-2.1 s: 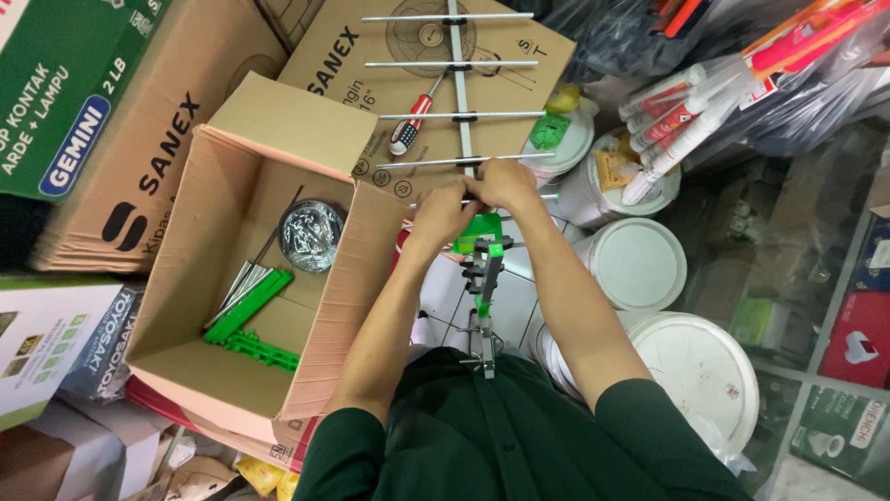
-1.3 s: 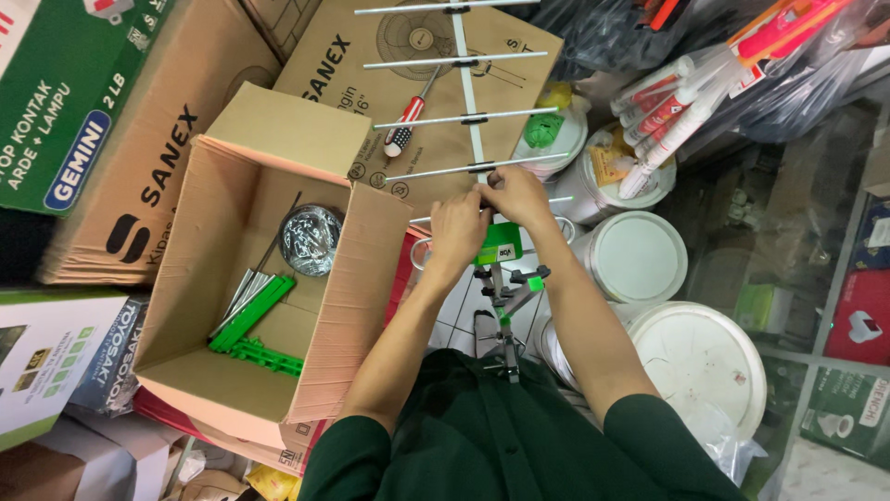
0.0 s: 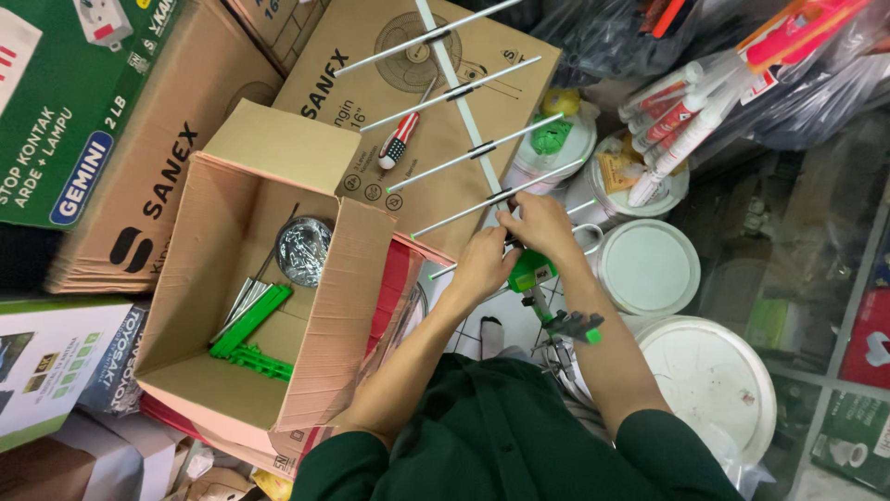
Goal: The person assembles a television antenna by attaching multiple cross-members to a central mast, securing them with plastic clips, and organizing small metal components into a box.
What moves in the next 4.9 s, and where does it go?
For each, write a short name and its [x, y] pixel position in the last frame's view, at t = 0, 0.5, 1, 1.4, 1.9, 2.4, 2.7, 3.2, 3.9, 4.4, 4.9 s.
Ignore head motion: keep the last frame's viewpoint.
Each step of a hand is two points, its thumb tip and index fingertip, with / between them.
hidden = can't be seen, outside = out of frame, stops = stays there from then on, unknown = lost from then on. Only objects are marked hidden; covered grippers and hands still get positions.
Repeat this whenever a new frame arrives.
silver TV antenna with green housing: [483, 149] [513, 161] [520, 165] [506, 162] stops
small green end cap: hidden hidden hidden hidden hidden [550, 217] [547, 201] [579, 183] hidden hidden [658, 71]
left hand: [518, 252]/[509, 238] [504, 223]/[490, 193] [520, 196]/[504, 174] [509, 169]/[509, 180] stops
right hand: [499, 216]/[513, 208] [509, 222]/[520, 218] [508, 225]/[518, 217] [518, 226]/[525, 225] [551, 243]/[543, 230] [568, 208]/[552, 209] [557, 204]/[547, 188] [584, 189]/[584, 176] [675, 76]/[679, 79] [672, 75]/[673, 78] [661, 78]/[664, 71]

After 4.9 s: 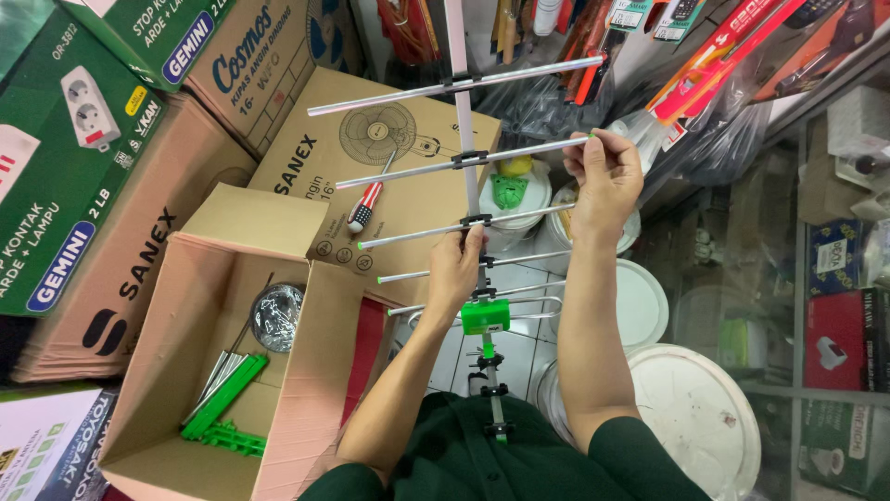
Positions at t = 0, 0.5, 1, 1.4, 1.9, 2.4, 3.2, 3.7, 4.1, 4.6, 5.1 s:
silver TV antenna with green housing: [476, 221] [478, 220] [479, 220] [479, 222] [478, 218] [487, 219] [491, 224] [498, 226] stops
small green end cap: [592, 135] [593, 140] [596, 138] [593, 143] [591, 139] [604, 142] [611, 152] [616, 157] [613, 159] [618, 163] [625, 166]
left hand: [478, 226]/[481, 235] [479, 226]/[481, 236] [481, 227]/[481, 236] [482, 227]/[484, 234] [481, 224]/[483, 233] [484, 227]/[485, 228] [481, 226]/[483, 229] [465, 230]/[461, 215] [474, 203]/[471, 205] [480, 202]/[474, 204] [390, 175]/[393, 166]
right hand: [595, 140]/[597, 134] [583, 145]/[599, 137] [579, 146]/[598, 137] [582, 146]/[599, 140] [556, 190]/[557, 191] [507, 229]/[509, 221] [473, 223]/[477, 210] [476, 208]/[485, 195] [476, 213]/[486, 195] [477, 214]/[489, 195] [501, 201]/[492, 192]

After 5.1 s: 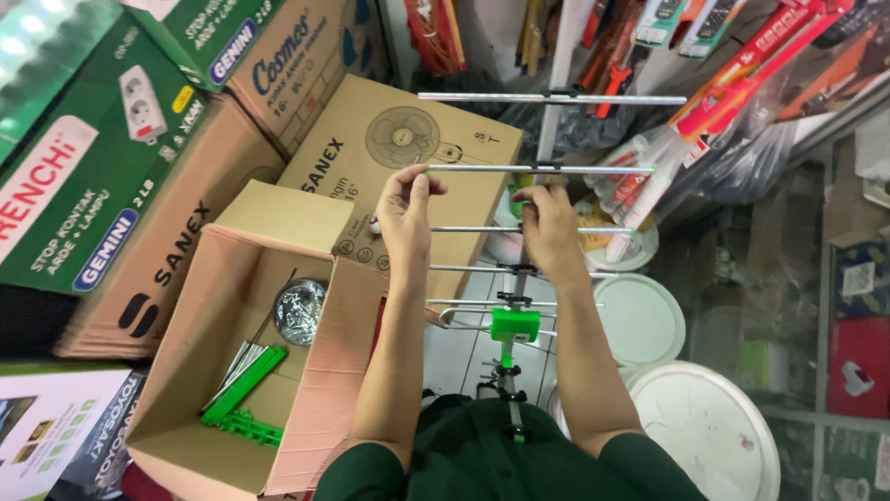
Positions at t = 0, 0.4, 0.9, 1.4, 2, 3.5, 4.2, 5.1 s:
left hand: [422, 177]/[425, 168] [405, 169]/[412, 167] [414, 169]/[422, 167] [414, 164]/[451, 158] [414, 163]/[463, 179] [401, 174]/[440, 161] [402, 180]/[503, 146] [404, 176]/[505, 170]
right hand: [527, 204]/[519, 195] [528, 207]/[519, 202] [525, 208]/[517, 202] [526, 207]/[519, 202] [527, 210]/[518, 205] [534, 210]/[532, 203] [529, 208]/[541, 182] [526, 211]/[542, 170]

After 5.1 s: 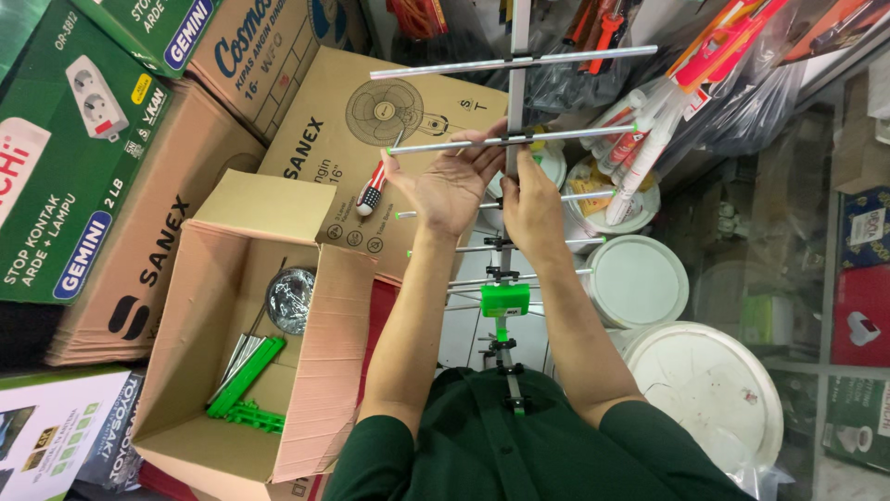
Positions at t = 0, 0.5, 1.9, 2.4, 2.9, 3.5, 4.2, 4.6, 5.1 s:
silver TV antenna with green housing: [508, 203] [511, 203] [525, 206] [529, 204] [534, 204] [535, 207] [541, 207] [548, 197] [581, 196]
small green end cap: [636, 128] [638, 125] [654, 131] [656, 132] [664, 139] [664, 146] [672, 146] [682, 143] [724, 159]
small green end cap: [388, 150] [391, 154] [412, 153] [418, 149] [430, 144] [434, 143] [439, 142] [450, 125] hidden
left hand: [374, 152]/[478, 138] [379, 210]/[388, 196] [413, 206]/[452, 200] [408, 206]/[456, 201] [430, 227]/[459, 225] [428, 240]/[482, 239] [441, 237]/[487, 246] [423, 257]/[441, 258] [453, 255]/[474, 250]
right hand: [505, 180]/[519, 136] [510, 182]/[516, 149] [523, 176]/[524, 161] [528, 178]/[531, 153] [535, 177]/[538, 153] [539, 181]/[540, 154] [545, 181]/[552, 146] [554, 169]/[558, 159] [590, 170]/[592, 159]

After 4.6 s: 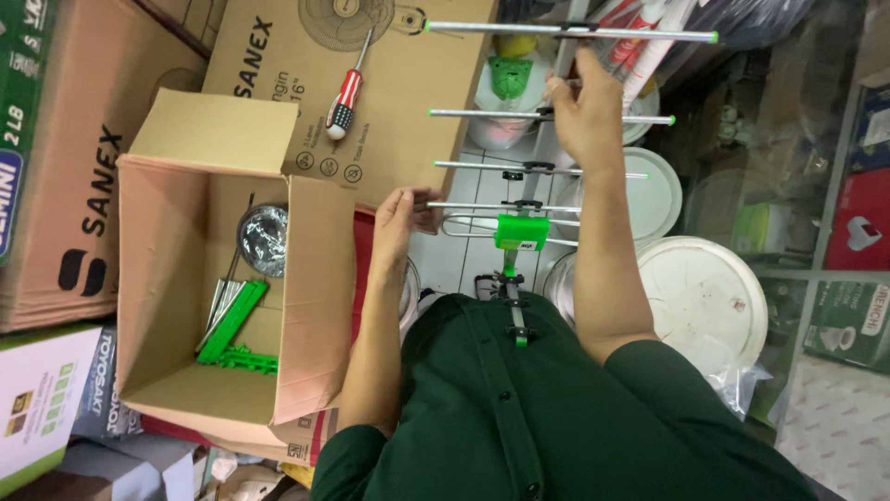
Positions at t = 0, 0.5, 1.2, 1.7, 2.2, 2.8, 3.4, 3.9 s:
silver TV antenna with green housing: [547, 116] [585, 113] [589, 119] [581, 118] [587, 120] [599, 121] [560, 112] [523, 112]
small green end cap: [715, 38] [764, 58] [768, 61] [761, 53] [765, 61] [764, 75] hidden hidden
small green end cap: [427, 25] hidden hidden hidden hidden hidden hidden [385, 39]
left hand: [407, 191]/[428, 191] [440, 188]/[463, 181] [446, 193]/[476, 211] [446, 193]/[469, 216] [446, 192]/[485, 198] [457, 171]/[534, 192] [519, 208]/[541, 199] [508, 209]/[526, 197]
right hand: [554, 80]/[560, 66] [598, 80]/[601, 64] [602, 85]/[606, 66] [590, 83]/[595, 74] [599, 86]/[600, 64] [611, 90]/[612, 72] [690, 123]/[693, 109] [603, 195]/[593, 196]

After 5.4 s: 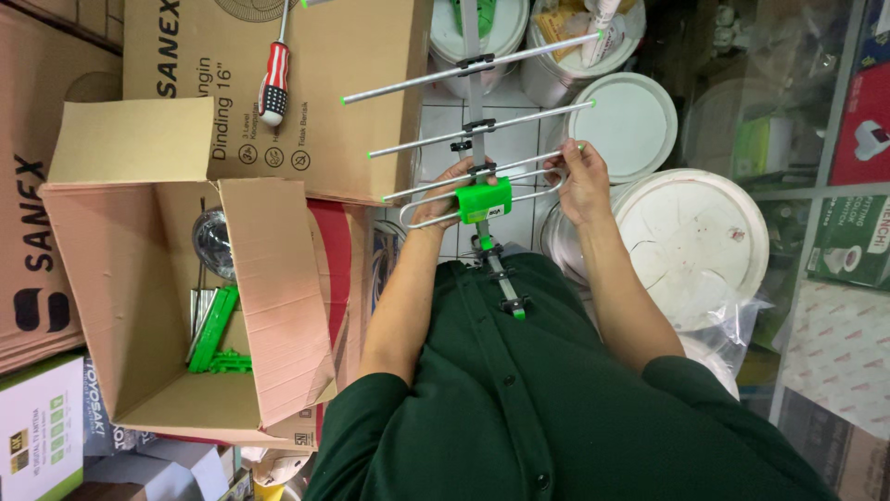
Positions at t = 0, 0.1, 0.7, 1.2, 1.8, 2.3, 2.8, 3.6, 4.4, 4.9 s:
silver TV antenna with green housing: [476, 64] [474, 64] [473, 60] [469, 56] [507, 42] [522, 25] [530, 31] [518, 26] [498, 30] [492, 31]
left hand: [470, 177]/[487, 163] [470, 178]/[488, 162] [469, 176]/[487, 160] [468, 171]/[487, 158] [490, 167]/[509, 151] [484, 190]/[497, 178] [441, 171]/[450, 151] [417, 145]/[422, 125] [396, 113]/[403, 117] [385, 113]/[397, 125]
right hand: [572, 142]/[567, 153] [576, 146]/[563, 150] [583, 151]/[559, 152] [534, 186]/[527, 177] [499, 205]/[487, 204] [514, 195]/[494, 203] [515, 191]/[499, 194] [510, 197]/[495, 202] [502, 199]/[491, 210] [502, 197]/[491, 206]

